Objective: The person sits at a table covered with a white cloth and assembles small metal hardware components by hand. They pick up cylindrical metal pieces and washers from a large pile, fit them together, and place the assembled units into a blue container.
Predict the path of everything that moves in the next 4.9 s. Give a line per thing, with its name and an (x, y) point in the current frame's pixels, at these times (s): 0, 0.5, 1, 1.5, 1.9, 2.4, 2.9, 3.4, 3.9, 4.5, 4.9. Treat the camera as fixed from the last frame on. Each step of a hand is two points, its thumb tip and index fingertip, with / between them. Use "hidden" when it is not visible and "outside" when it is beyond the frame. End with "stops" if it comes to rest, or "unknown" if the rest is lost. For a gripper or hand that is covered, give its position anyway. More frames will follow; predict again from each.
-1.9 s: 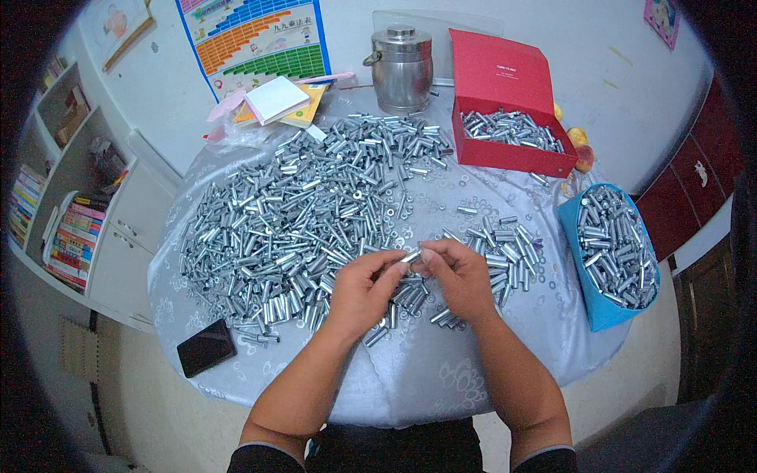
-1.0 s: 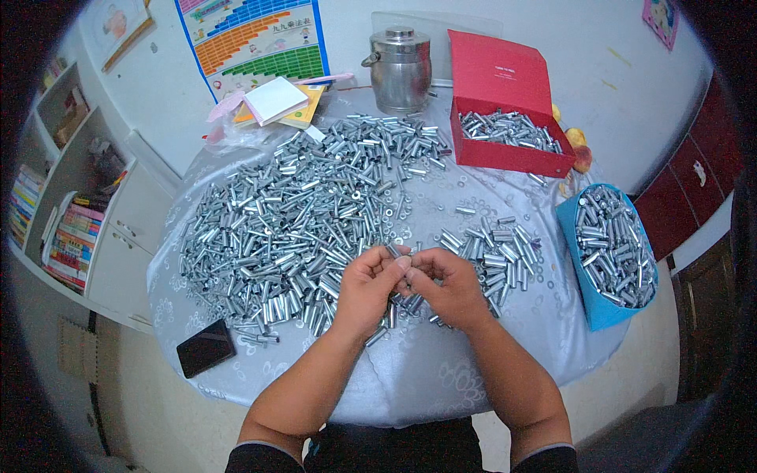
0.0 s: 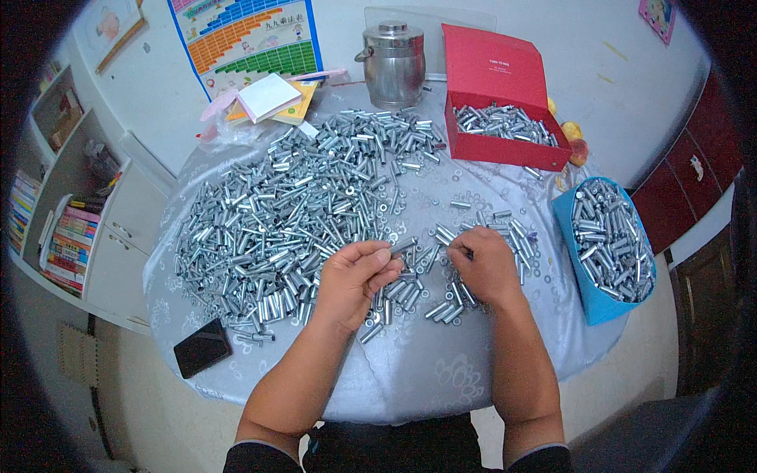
silver sleeve anchor bolt: (402, 247) (396, 245) (410, 254) (412, 255) (417, 255) (419, 254) (393, 234) (389, 236) (395, 238) (402, 247) (413, 254)
left hand: (383, 253)/(386, 243) (381, 256)/(388, 242) (389, 258)/(395, 248) (392, 259)/(400, 251) (395, 257)/(405, 254) (403, 258)/(413, 253) (370, 247)/(386, 242) (368, 246)/(385, 239) (368, 246)/(386, 241) (380, 252)/(396, 246) (391, 258)/(406, 252)
right hand: (453, 255)/(456, 251) (447, 279)/(451, 271) (447, 248)/(445, 244) (436, 249)/(434, 246) (438, 245)/(432, 245) (438, 246)/(435, 245) (466, 237)/(467, 235) (456, 257)/(456, 249) (438, 297)/(442, 287) (441, 265)/(442, 262) (443, 250)/(440, 256)

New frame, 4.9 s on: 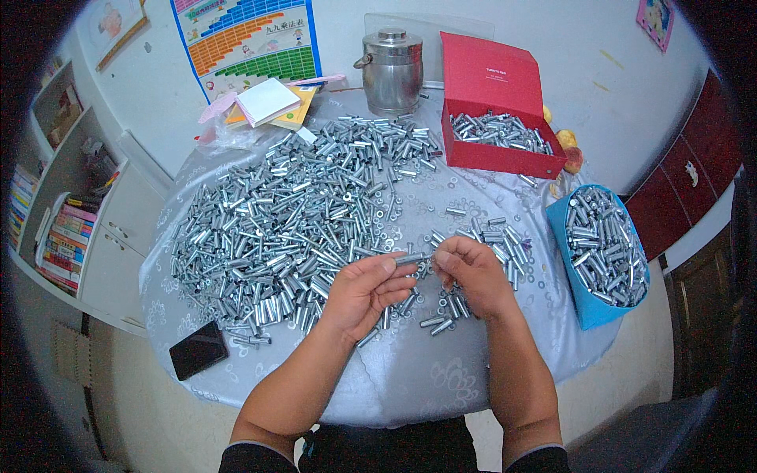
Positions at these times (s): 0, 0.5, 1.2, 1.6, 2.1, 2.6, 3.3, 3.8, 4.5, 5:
right hand: (439, 256)/(436, 261) (437, 252)/(432, 252) (447, 250)/(445, 241) (444, 271)/(446, 264) (435, 258)/(435, 245) (434, 257)/(434, 255) (434, 257)/(435, 260) (434, 256)/(439, 267) stops

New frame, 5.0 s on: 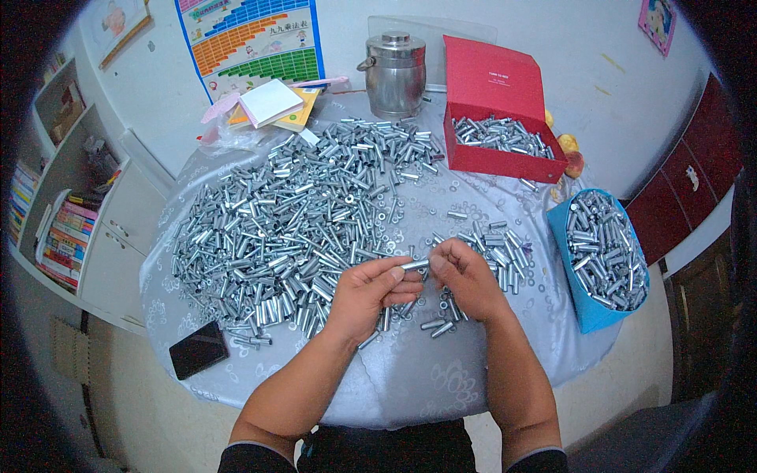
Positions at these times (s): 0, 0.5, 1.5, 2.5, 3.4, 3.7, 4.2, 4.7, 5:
silver sleeve anchor bolt: (415, 265) (418, 267) (427, 264) (510, 290) (611, 297) hidden hidden hidden hidden
silver metal sleeve: (489, 362) (489, 362) (489, 362) (489, 362) (489, 362) (489, 362) (489, 362) (464, 343) (437, 255)
small steel nut: (431, 263) (432, 264) (440, 261) (522, 293) hidden hidden hidden hidden hidden
left hand: (398, 270)/(409, 260) (400, 272)/(408, 262) (409, 266)/(418, 262) (498, 294)/(503, 283) (513, 287)/(516, 284) (520, 289)/(523, 285) (518, 287)/(522, 282) (416, 257)/(423, 250) (383, 254)/(384, 247)
right hand: (435, 256)/(435, 269) (436, 256)/(437, 265) (441, 252)/(448, 270) (526, 295)/(520, 289) (606, 292)/(617, 287) (601, 295)/(611, 289) (568, 309)/(576, 298) (470, 347)/(474, 338) (444, 263)/(452, 255)

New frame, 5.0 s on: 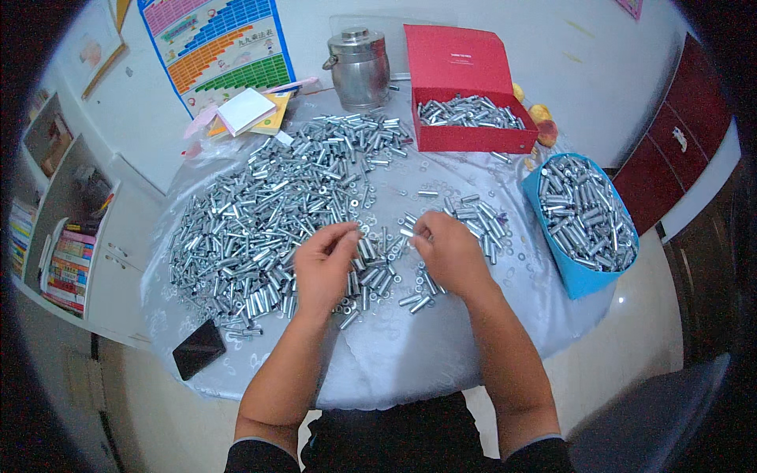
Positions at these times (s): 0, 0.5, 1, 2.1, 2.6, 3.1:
silver metal sleeve: (408, 233) (422, 219) (405, 218) (380, 237) (374, 237) (360, 230)
threaded steel bolt: hidden hidden (371, 223) (362, 240) (376, 237) (363, 230)
left hand: (355, 237)/(357, 230) (409, 241)/(399, 235) (372, 232)/(368, 226) (350, 239)/(351, 235) (366, 247)/(362, 237) (352, 239)/(355, 229)
right hand: (416, 240)/(424, 232) (429, 229)/(430, 217) (412, 230)/(406, 218) (388, 241)/(389, 233) (390, 245)/(386, 231) (407, 225)/(404, 217)

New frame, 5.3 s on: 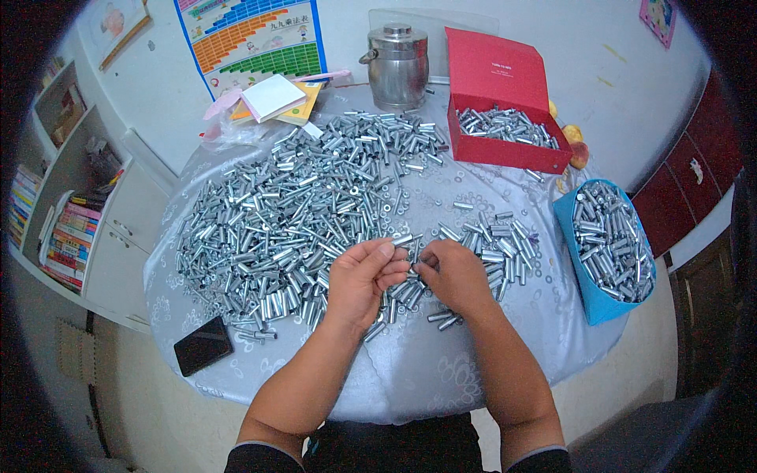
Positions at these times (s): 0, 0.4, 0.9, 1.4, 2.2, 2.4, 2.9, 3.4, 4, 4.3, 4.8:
silver metal sleeve: (402, 241) (402, 242) (401, 242) (405, 243) (416, 252) (413, 251) (410, 249) stops
threaded steel bolt: (405, 240) (404, 242) (403, 241) (408, 243) (418, 252) (414, 251) stops
left hand: (384, 246)/(392, 243) (386, 248)/(393, 243) (385, 248)/(391, 242) (388, 249)/(393, 245) (403, 259)/(407, 249) (400, 258)/(403, 249) (398, 256)/(401, 247) (398, 256)/(402, 247) (399, 257)/(401, 247) (396, 255)/(399, 245) (391, 251)/(399, 247)
right hand: (421, 268)/(430, 263) (426, 255)/(433, 251) (429, 258)/(435, 245) (431, 246)/(435, 228) (442, 229)/(436, 246) (431, 244)/(431, 256) (433, 238)/(427, 251) (432, 243)/(428, 256) (436, 248)/(435, 259) (434, 243)/(430, 237) (429, 252)/(426, 239)

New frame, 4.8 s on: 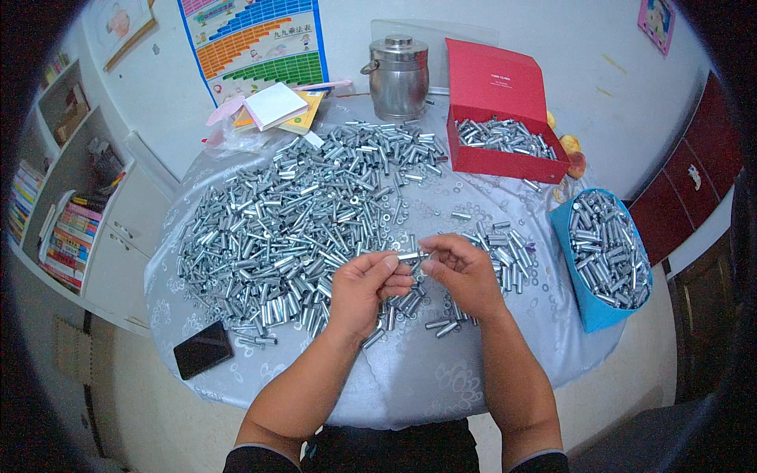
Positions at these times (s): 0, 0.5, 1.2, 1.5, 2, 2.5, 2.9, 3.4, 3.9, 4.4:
silver metal sleeve: (407, 257) (406, 258) (405, 257) (405, 257) (404, 257) (405, 257) (407, 258) (408, 259) (390, 251) (390, 250)
threaded steel bolt: (409, 257) (408, 258) (407, 257) (407, 257) (406, 257) (407, 257) (409, 258) (410, 259) (394, 249) (393, 249)
left hand: (390, 259)/(398, 255) (387, 257)/(395, 262) (385, 255)/(394, 261) (383, 254)/(394, 261) (384, 256)/(394, 256) (385, 258)/(395, 255) (387, 260)/(395, 252) (388, 250)/(396, 267) (373, 245)/(385, 260) (371, 246)/(381, 259)
right hand: (428, 261)/(425, 248) (426, 262)/(425, 251) (421, 267)/(422, 249) (422, 267)/(423, 252) (424, 262)/(424, 249) (424, 262)/(423, 250) (426, 264)/(424, 252) (428, 265)/(425, 251) (427, 273)/(429, 275) (428, 315)/(425, 307)

